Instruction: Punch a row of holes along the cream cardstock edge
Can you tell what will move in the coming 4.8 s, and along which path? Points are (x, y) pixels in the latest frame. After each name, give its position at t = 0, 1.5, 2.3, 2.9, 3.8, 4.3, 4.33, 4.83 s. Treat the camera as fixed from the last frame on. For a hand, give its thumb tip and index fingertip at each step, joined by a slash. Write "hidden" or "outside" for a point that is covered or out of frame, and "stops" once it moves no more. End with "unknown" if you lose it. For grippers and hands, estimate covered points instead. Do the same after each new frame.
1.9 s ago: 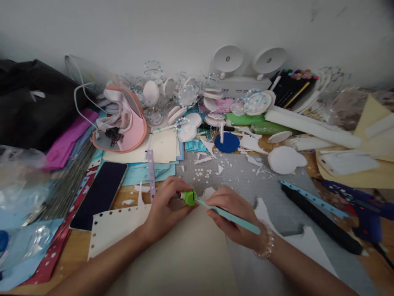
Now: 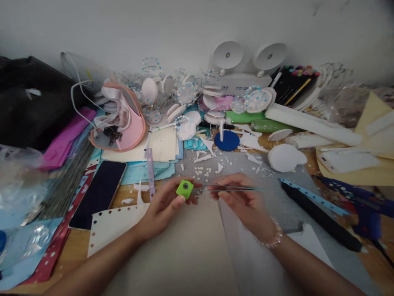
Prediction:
small green hole punch: (185, 189) (185, 181) (180, 179) (192, 202) (191, 188) (150, 185) (148, 187) (97, 225)
teal tweezers: (233, 188) (228, 178) (224, 181) (224, 181) (227, 182) (248, 165) (250, 161) (252, 179)
left hand: (184, 197)/(193, 181) (188, 190)/(188, 174) (183, 185)/(183, 174) (182, 202)/(213, 195) (188, 203)/(197, 179) (146, 194)/(157, 178) (144, 196)/(156, 180) (95, 241)/(101, 212)
right hand: (221, 194)/(221, 186) (223, 177)/(224, 182) (222, 180)/(222, 184) (223, 181)/(223, 182) (225, 179)/(223, 184) (239, 169)/(239, 177) (242, 168)/(243, 175) (260, 186)/(255, 180)

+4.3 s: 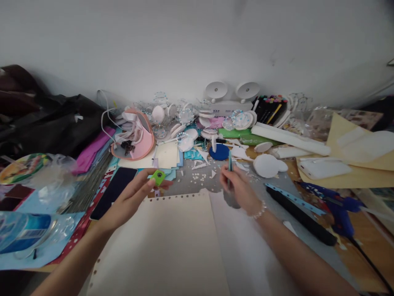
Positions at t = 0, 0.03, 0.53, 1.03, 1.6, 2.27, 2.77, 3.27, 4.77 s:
small green hole punch: (158, 177) (157, 178) (121, 204) (196, 246) (246, 261) (239, 245) (275, 257) hidden (203, 178)
teal tweezers: (230, 167) (231, 164) (239, 183) (244, 183) stops
cream cardstock sheet with punched holes: (163, 245) (163, 245) (163, 245) (163, 245) (162, 243) (183, 241) (202, 239) outside (213, 240)
left hand: (156, 181)/(163, 174) (154, 182)/(162, 175) (120, 213)/(123, 196) (192, 260)/(199, 248) (168, 200)/(171, 201) unknown
right hand: (222, 169)/(224, 175) (224, 168)/(226, 174) (244, 187)/(242, 182) (184, 254)/(178, 234) (244, 253)/(236, 252) (240, 231)/(233, 240) (260, 255)/(245, 234) unknown

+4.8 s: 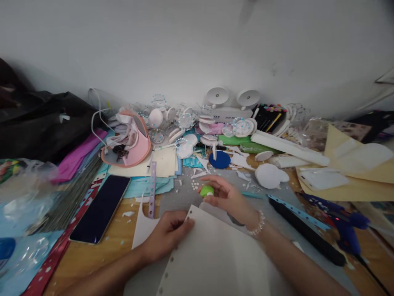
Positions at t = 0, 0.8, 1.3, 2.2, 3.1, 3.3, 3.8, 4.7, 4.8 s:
small green hole punch: (207, 192) (203, 189) (216, 188) (198, 191) (196, 195) (194, 197) stops
cream cardstock sheet with punched holes: (215, 261) (216, 258) (215, 251) (202, 254) (202, 256) stops
left hand: (195, 218)/(193, 232) (195, 216)/(188, 231) (177, 206)/(178, 220) (187, 207)/(179, 219) (187, 206)/(178, 218) (187, 206)/(180, 217) stops
right hand: (206, 198)/(203, 181) (206, 199)/(197, 184) (218, 198)/(207, 181) (197, 203)/(190, 184) (197, 205)/(188, 187) (194, 208)/(186, 190) (192, 210)/(184, 191) (193, 213)/(190, 198) (194, 213)/(190, 198)

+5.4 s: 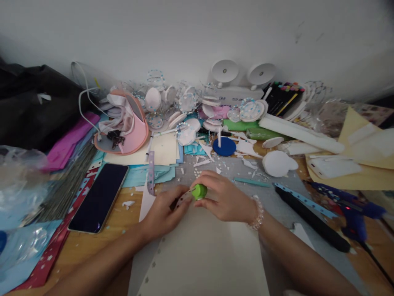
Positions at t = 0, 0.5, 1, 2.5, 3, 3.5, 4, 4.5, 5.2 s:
small green hole punch: (199, 192) (193, 199) (195, 196) (211, 165) (203, 168) (214, 176) (207, 195) (193, 201) (187, 205)
cream cardstock sheet with punched holes: (207, 251) (204, 254) (204, 255) (204, 248) (204, 249) (205, 249) (200, 248) (195, 245) (195, 245)
left hand: (190, 202)/(191, 199) (198, 217)/(188, 199) (198, 212)/(190, 198) (190, 199)/(184, 210) (191, 202)/(183, 212) (191, 204)/(192, 204) (188, 198)/(189, 200) (187, 225)/(185, 189) (188, 217)/(188, 195)
right hand: (196, 202)/(193, 192) (192, 208)/(191, 202) (193, 206)/(189, 195) (211, 159)/(204, 168) (202, 180)/(201, 167) (209, 182)/(218, 181) (203, 207)/(208, 197) (193, 211)/(194, 210) (195, 207)/(194, 207)

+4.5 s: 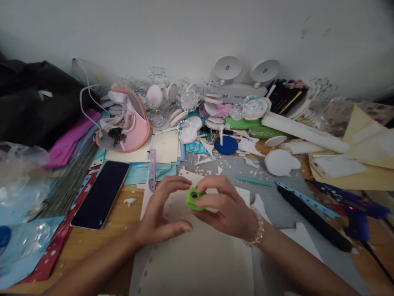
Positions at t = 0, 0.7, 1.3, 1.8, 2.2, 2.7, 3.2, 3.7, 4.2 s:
small green hole punch: (196, 199) (190, 203) (193, 202) (192, 199) (192, 200) (194, 201) (191, 200) (194, 200) (189, 189)
left hand: (190, 223)/(187, 187) (190, 214)/(191, 193) (192, 214)/(193, 194) (191, 211)/(191, 191) (193, 211)/(193, 192) (193, 211)/(195, 192) (194, 211)/(194, 193) (193, 210)/(194, 191) (185, 198)/(185, 182)
right hand: (195, 208)/(196, 207) (197, 205)/(196, 204) (206, 194)/(207, 204) (204, 195)/(200, 193) (203, 197)/(202, 202) (207, 195)/(204, 201) (203, 197)/(202, 202) (208, 192)/(205, 198) (222, 164)/(214, 165)

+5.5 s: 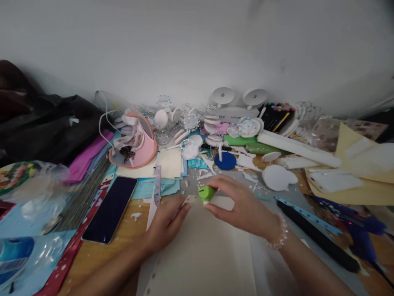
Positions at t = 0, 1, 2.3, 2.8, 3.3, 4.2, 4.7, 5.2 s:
small green hole punch: (206, 193) (203, 198) (204, 198) (204, 196) (205, 193) (206, 190) (217, 174) (212, 189)
cream cardstock sheet with punched holes: (202, 255) (203, 259) (202, 257) (204, 255) (206, 264) (208, 256) (205, 254) (205, 253)
left hand: (187, 205)/(186, 211) (187, 206)/(192, 207) (187, 204)/(187, 211) (188, 202)/(187, 209) (209, 207)/(204, 186) (194, 192)/(196, 193) (193, 192)/(194, 195) (191, 190)/(193, 190)
right hand: (209, 202)/(206, 189) (206, 210)/(199, 191) (203, 211)/(196, 191) (201, 204)/(200, 197) (203, 199)/(203, 192) (202, 200)/(202, 189) (218, 168)/(210, 175) (210, 199)/(206, 187)

